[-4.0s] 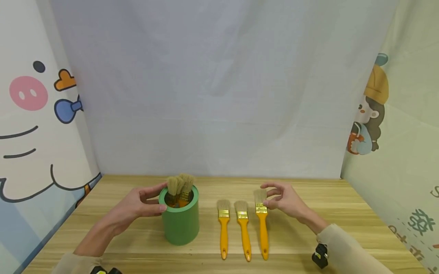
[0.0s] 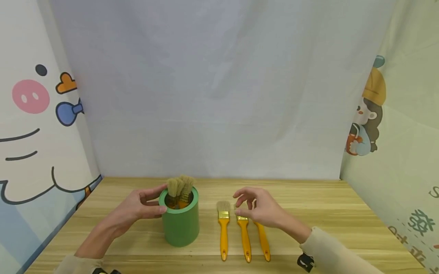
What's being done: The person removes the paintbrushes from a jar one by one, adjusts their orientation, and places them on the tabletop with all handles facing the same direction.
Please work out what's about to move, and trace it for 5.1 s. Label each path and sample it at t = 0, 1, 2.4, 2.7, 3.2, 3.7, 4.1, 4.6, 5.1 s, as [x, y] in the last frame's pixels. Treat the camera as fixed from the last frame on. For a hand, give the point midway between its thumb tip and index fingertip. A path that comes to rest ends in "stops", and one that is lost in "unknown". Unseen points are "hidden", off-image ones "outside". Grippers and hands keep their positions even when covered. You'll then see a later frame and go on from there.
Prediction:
wide yellow-handled paintbrush: [183, 202] [183, 202] [184, 202] [183, 203] [187, 201] [187, 196] [190, 185] [193, 166] [206, 160]
right hand: [230, 202] [196, 187] [184, 180] [183, 182] [184, 179] [184, 174] [188, 163] [196, 144] [210, 138]

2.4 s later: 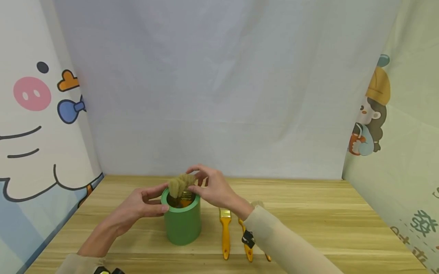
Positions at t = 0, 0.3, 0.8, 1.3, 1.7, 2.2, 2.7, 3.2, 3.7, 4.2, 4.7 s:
wide yellow-handled paintbrush: [186, 201] [184, 202] [188, 200] [188, 195] [192, 184] [195, 165] [209, 159] [224, 177] [242, 196] [260, 206] [276, 213]
right hand: [186, 179] [185, 181] [186, 178] [186, 173] [191, 161] [198, 143] [213, 137] [227, 153] [243, 171] [260, 179] [271, 184]

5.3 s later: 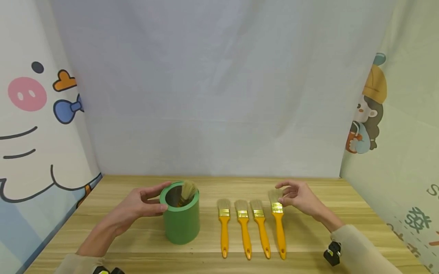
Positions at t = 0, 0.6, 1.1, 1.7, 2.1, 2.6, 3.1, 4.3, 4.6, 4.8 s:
right hand: [271, 191] [268, 196] [268, 198] [267, 199] [267, 199] [268, 199] [266, 190] [200, 194] [193, 190] [190, 188]

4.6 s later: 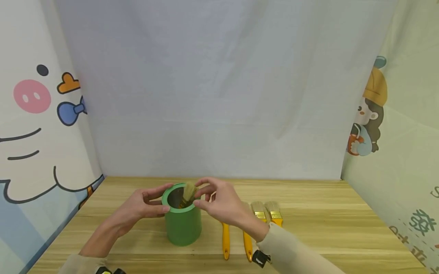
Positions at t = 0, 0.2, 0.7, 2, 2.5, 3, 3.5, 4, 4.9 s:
narrow yellow-handled paintbrush: [184, 202] [183, 202] [179, 201] [179, 203] [180, 203] [186, 198] [186, 187] [194, 168] [231, 180]
right hand: [193, 191] [190, 189] [180, 186] [176, 187] [178, 187] [184, 175] [185, 164] [196, 144] [230, 156]

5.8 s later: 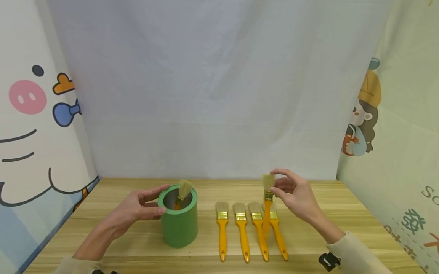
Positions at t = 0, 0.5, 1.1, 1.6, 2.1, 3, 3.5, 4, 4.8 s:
narrow yellow-handled paintbrush: [268, 204] [287, 211] [293, 221] [294, 225] [292, 225] stops
right hand: [264, 179] [280, 184] [283, 195] [282, 200] [280, 203] [279, 202] [279, 195] [251, 197] [195, 187]

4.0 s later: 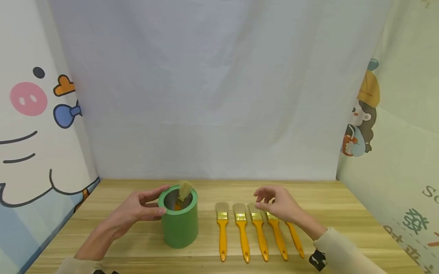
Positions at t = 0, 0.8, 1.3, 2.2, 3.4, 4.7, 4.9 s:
narrow yellow-handled paintbrush: [178, 205] [178, 205] [179, 205] [173, 205] [171, 206] [179, 193] [181, 186]
right hand: [250, 198] [194, 188] [182, 185] [169, 190] [166, 191] [178, 170] [179, 164]

